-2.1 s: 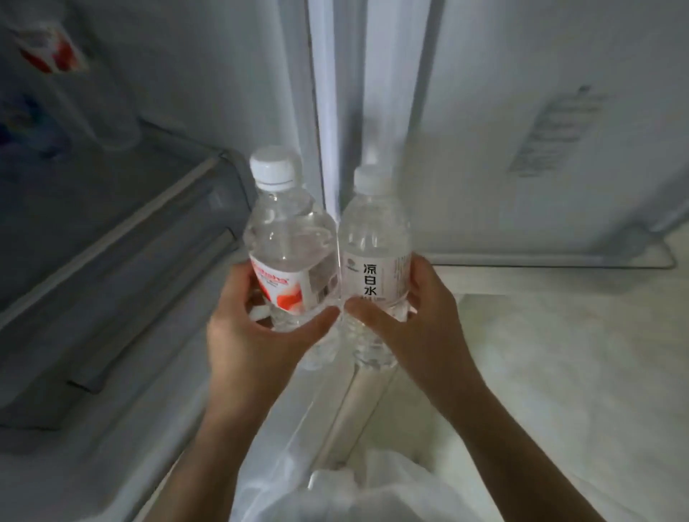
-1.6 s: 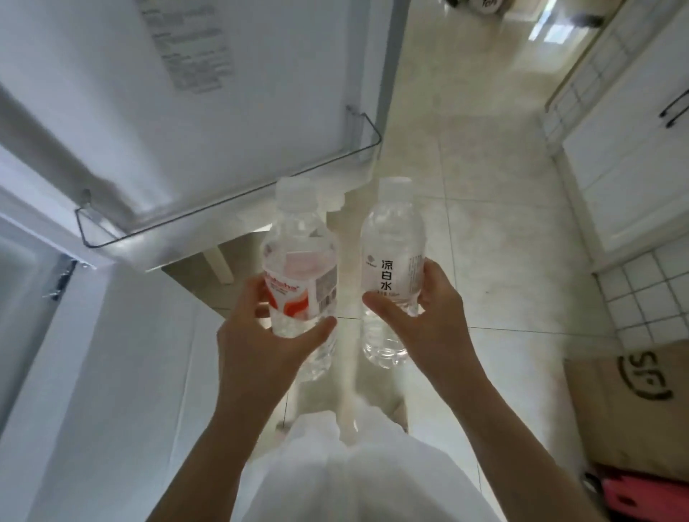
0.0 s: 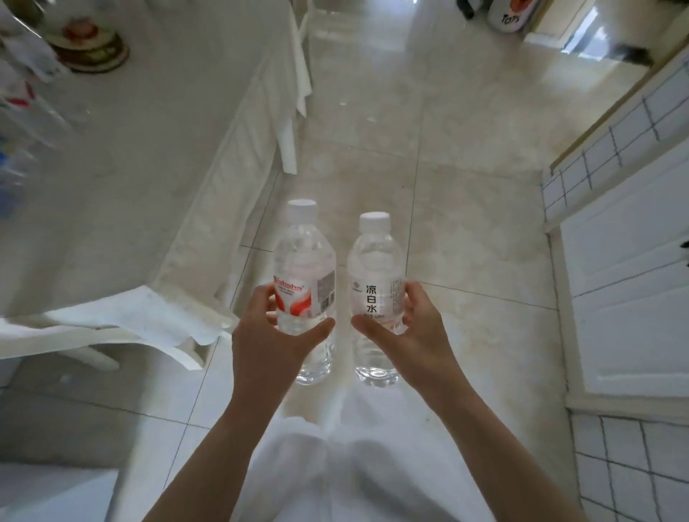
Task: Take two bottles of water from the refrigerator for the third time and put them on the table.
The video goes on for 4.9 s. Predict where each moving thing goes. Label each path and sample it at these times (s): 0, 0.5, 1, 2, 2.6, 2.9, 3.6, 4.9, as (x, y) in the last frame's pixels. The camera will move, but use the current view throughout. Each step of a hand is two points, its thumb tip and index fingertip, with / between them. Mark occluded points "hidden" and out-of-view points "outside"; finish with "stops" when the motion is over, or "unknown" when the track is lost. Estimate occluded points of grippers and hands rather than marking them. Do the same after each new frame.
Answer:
clear water bottle with red and white label: (305, 293) (269, 159) (97, 65) (25, 14) (12, 50) (16, 50) (17, 54) (63, 28)
clear water bottle with white label and black characters: (377, 299) (331, 132) (139, 7) outside (26, 2) (32, 20) (43, 34) (92, 15)
left hand: (335, 324)/(291, 289) (304, 212)/(256, 209) (165, 130)/(113, 131) (96, 80)/(44, 88) (79, 101)/(35, 114) (82, 98)/(42, 114) (87, 99)/(39, 112) (217, 142)/(211, 136)
right hand: (352, 321)/(379, 287) (325, 205)/(330, 176) (181, 110)/(185, 86) (106, 50)/(87, 27) (89, 87)/(65, 62) (97, 99)/(74, 76) (108, 104)/(86, 86) (212, 130)/(204, 135)

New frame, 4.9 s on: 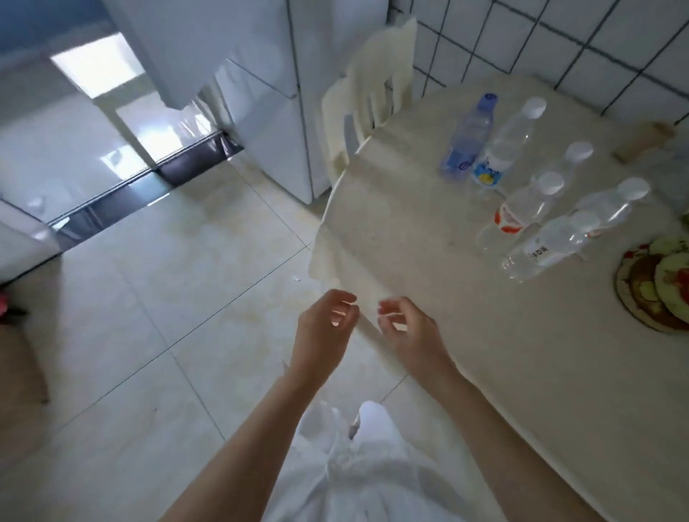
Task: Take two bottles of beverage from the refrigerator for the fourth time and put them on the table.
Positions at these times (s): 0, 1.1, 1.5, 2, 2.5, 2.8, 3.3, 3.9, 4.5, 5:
left hand: (354, 310)/(357, 304) outside outside (9, 47)/(12, 42) outside outside outside outside outside outside
right hand: (381, 317)/(379, 306) (30, 211)/(34, 203) (0, 103)/(9, 101) (36, 38)/(47, 41) outside outside outside outside outside outside

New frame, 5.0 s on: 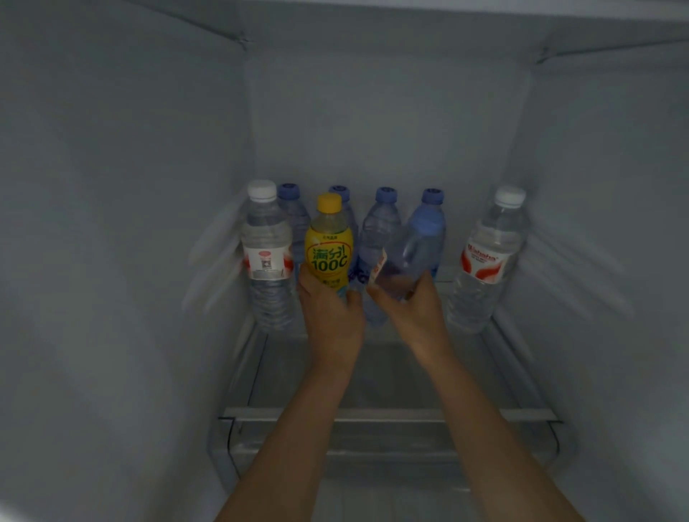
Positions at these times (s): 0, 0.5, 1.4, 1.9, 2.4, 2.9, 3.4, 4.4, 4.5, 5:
yellow-label drink bottle with yellow cap: (329, 258) (341, 269) (344, 378) outside hidden hidden hidden hidden hidden outside
clear bottle with light blue cap: (403, 264) (419, 287) (463, 407) hidden hidden hidden hidden hidden hidden hidden
left hand: (351, 294)/(309, 262) (367, 287)/(326, 271) (386, 402)/(348, 376) outside unknown
right hand: (370, 288)/(388, 270) (384, 303)/(411, 278) (408, 426)/(448, 396) unknown

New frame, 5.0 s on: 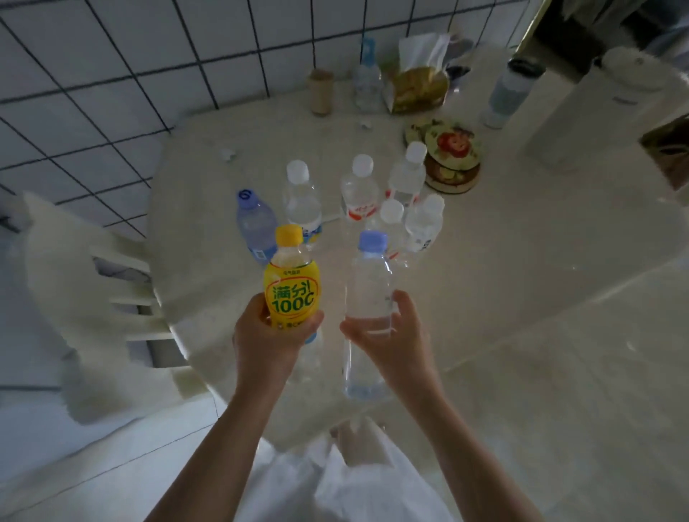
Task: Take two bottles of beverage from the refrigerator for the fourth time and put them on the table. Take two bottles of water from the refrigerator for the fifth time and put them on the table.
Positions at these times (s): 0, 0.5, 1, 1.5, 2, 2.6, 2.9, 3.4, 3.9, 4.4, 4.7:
yellow-label drink bottle with yellow cap: (293, 296) (267, 267) (276, 261) (269, 264) (270, 268) (275, 272) (275, 272) (275, 272) hidden hidden hidden
clear bottle with light blue cap: (369, 317) (317, 236) (320, 242) (320, 242) (324, 249) (324, 256) (324, 256) (324, 256) hidden hidden hidden
left hand: (318, 314)/(290, 309) (298, 279)/(260, 272) (301, 272)/(268, 255) (295, 275)/(261, 258) (289, 283)/(262, 276) (320, 384)/(319, 367) outside outside outside outside outside
right hand: (337, 330)/(372, 303) (298, 263)/(319, 232) (307, 265)/(317, 234) (309, 269)/(318, 229) (307, 275)/(331, 249) (370, 360)/(368, 334) (413, 474)/(398, 445) outside outside outside unknown

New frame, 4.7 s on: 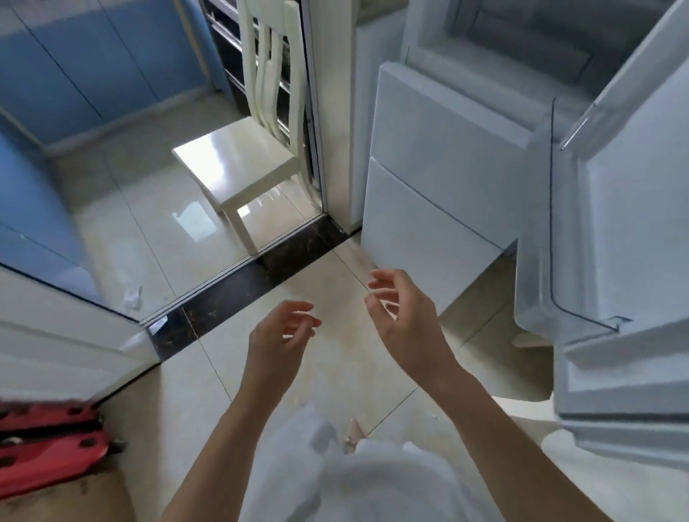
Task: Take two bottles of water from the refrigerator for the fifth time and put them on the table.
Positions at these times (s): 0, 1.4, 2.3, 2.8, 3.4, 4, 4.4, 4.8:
clear water bottle with red and white label: hidden outside outside outside outside outside outside (370, 79)
clear water bottle with red and white label: hidden outside outside outside outside outside outside (363, 127)
left hand: (306, 320)/(313, 310) outside outside outside outside outside (421, 36)/(428, 22) (356, 128)/(380, 123)
right hand: (367, 293)/(370, 274) outside outside outside outside outside (424, 20)/(463, 26) (365, 120)/(391, 159)

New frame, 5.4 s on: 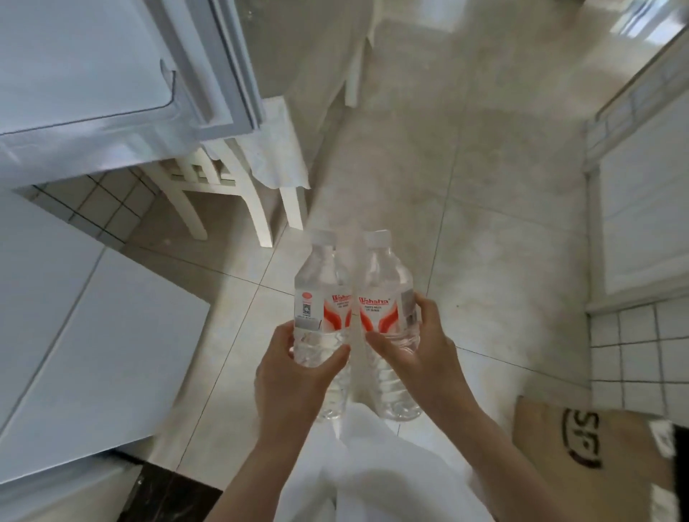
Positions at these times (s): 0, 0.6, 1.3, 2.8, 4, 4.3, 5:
clear water bottle with red and white label: (323, 321) (391, 174) (379, 40) outside outside outside outside
clear water bottle with red and white label: (388, 323) (440, 189) (428, 42) outside outside stops
left hand: (352, 348)/(315, 324) (404, 205)/(373, 193) (389, 70)/(368, 75) (271, 6)/(241, 8) (255, 15)/(227, 9) (255, 25)/(227, 13) (280, 31)/(272, 25)
right hand: (365, 333)/(397, 295) (419, 198)/(444, 185) (413, 57)/(432, 47) outside (266, 8)/outside (267, 10)/outside (300, 13)/(285, 3)

